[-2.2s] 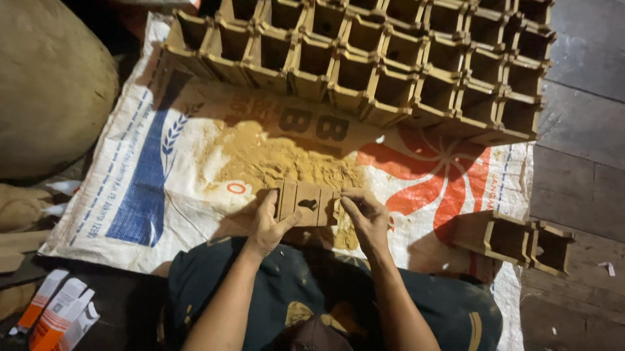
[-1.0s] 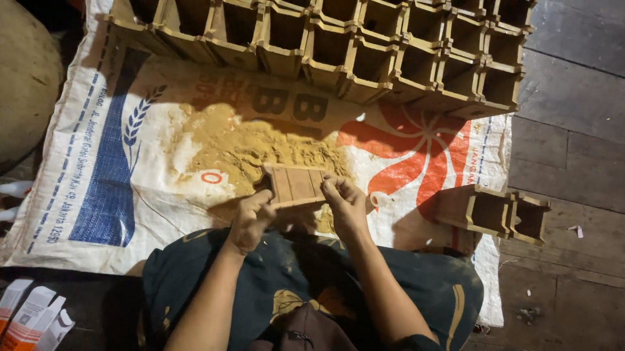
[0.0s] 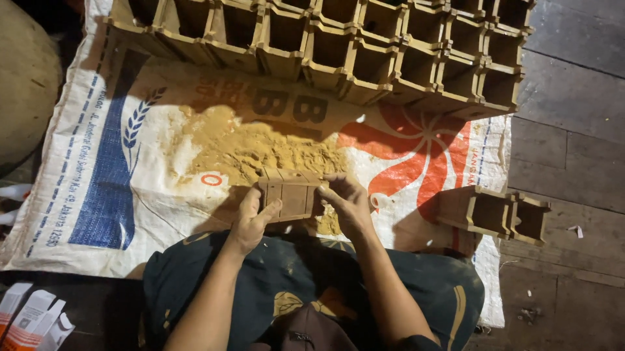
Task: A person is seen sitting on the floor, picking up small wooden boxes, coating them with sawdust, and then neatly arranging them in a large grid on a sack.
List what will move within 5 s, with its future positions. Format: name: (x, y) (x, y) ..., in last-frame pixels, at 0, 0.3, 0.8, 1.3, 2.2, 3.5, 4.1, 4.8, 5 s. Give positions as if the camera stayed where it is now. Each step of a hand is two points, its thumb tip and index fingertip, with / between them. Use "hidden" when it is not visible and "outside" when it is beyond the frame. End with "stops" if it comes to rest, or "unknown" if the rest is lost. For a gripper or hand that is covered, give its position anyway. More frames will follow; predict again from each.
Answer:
small grooved wooden box: (291, 197) (290, 196) (290, 198) (291, 197) (289, 197) (260, 181) (283, 192) (289, 196) (290, 195)
left hand: (273, 206)/(273, 194) (270, 206)/(271, 193) (275, 207)/(275, 188) (274, 207)/(274, 191) (272, 207)/(272, 190) (247, 187)/(245, 178) (270, 200)/(268, 194) (278, 207)/(275, 196) (279, 205)/(274, 196)
right hand: (317, 189)/(324, 177) (321, 188)/(324, 176) (317, 190)/(325, 179) (312, 196)/(324, 181) (308, 195)/(323, 180) (302, 196)/(303, 193) (316, 180)/(318, 179) (304, 190)/(318, 177) (302, 190)/(317, 175)

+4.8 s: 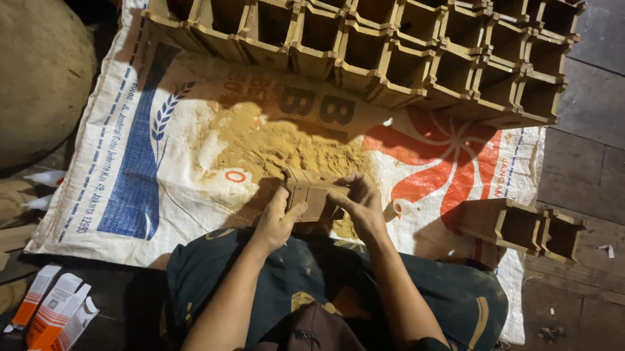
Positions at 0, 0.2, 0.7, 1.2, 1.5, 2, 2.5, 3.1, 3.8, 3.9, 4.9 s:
small grooved wooden box: (312, 197) (313, 197) (276, 173) (308, 191) (309, 192) (309, 193) (309, 192) (308, 192) (275, 174) (283, 180) (311, 197)
left hand: (300, 207)/(296, 196) (301, 205)/(296, 196) (268, 182)/(262, 167) (307, 207)/(295, 189) (309, 208)/(299, 186) (311, 208)/(300, 186) (310, 211)/(298, 193) (309, 209)/(298, 191) (280, 185)/(263, 171) (290, 193)/(273, 177) (314, 219)/(306, 194)
right hand: (329, 193)/(344, 180) (328, 193)/(343, 178) (322, 203)/(316, 191) (336, 186)/(339, 183) (319, 194)/(334, 185) (321, 191)/(332, 177) (322, 189)/(339, 179) (320, 190)/(330, 177) (316, 208)/(313, 192) (320, 202)/(321, 199) (325, 186)/(327, 184)

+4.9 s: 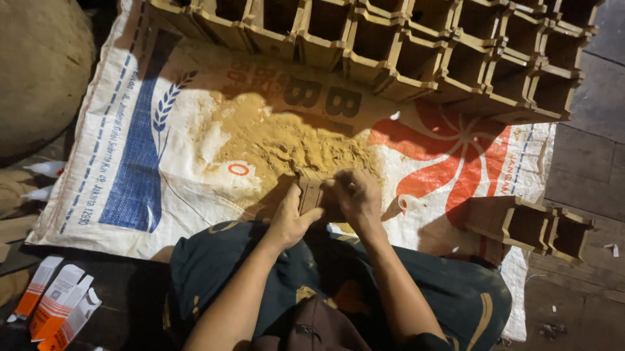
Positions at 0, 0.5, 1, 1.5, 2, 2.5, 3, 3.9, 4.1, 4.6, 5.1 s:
small grooved wooden box: (318, 192) (306, 182) (287, 173) (317, 190) (317, 190) (309, 181) (298, 175) (320, 194) (321, 195) (318, 186) (324, 189)
left hand: (321, 215)/(314, 188) (301, 195)/(288, 180) (295, 184)/(278, 164) (317, 210)/(313, 186) (321, 209)/(315, 189) (307, 196)/(295, 176) (291, 177)/(286, 160) (315, 211)/(314, 191) (322, 211)/(321, 189) (314, 199)/(301, 175) (325, 205)/(311, 185)
right hand: (334, 181)/(335, 179) (358, 175)/(356, 169) (326, 198)/(326, 191) (325, 190)/(327, 183) (324, 180)/(329, 176) (362, 187)/(362, 183) (326, 207)/(326, 202) (319, 181)/(329, 177) (316, 178)/(329, 173) (353, 208)/(355, 204) (364, 197)/(368, 202)

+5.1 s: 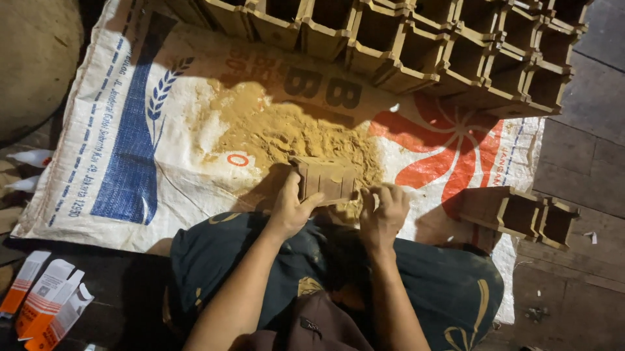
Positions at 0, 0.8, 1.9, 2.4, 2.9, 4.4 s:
small grooved wooden box: (325, 180) (324, 181) (307, 165) (319, 174) (322, 182) (331, 184)
left hand: (327, 197)/(312, 177) (321, 195)/(309, 174) (307, 181)/(291, 154) (318, 194)/(304, 170) (323, 199)/(311, 167) (329, 199)/(315, 176)
right hand: (364, 189)/(368, 194) (344, 188)/(369, 158) (363, 181)/(365, 173) (354, 201)/(358, 199) (308, 181)/(310, 170) (361, 207)/(357, 195)

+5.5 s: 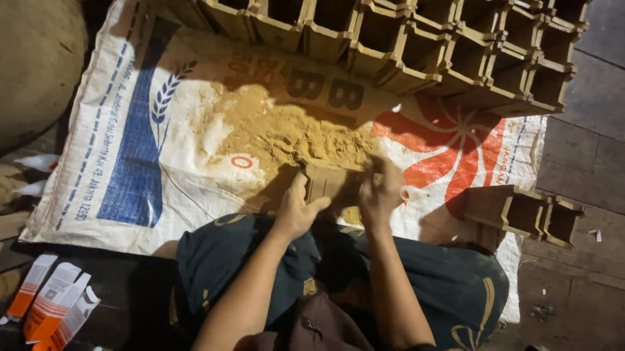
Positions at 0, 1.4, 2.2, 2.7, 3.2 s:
right hand: (365, 164)/(364, 159) (346, 171)/(350, 166) (360, 201)/(361, 200) (369, 184)/(373, 187) (353, 166)/(362, 160)

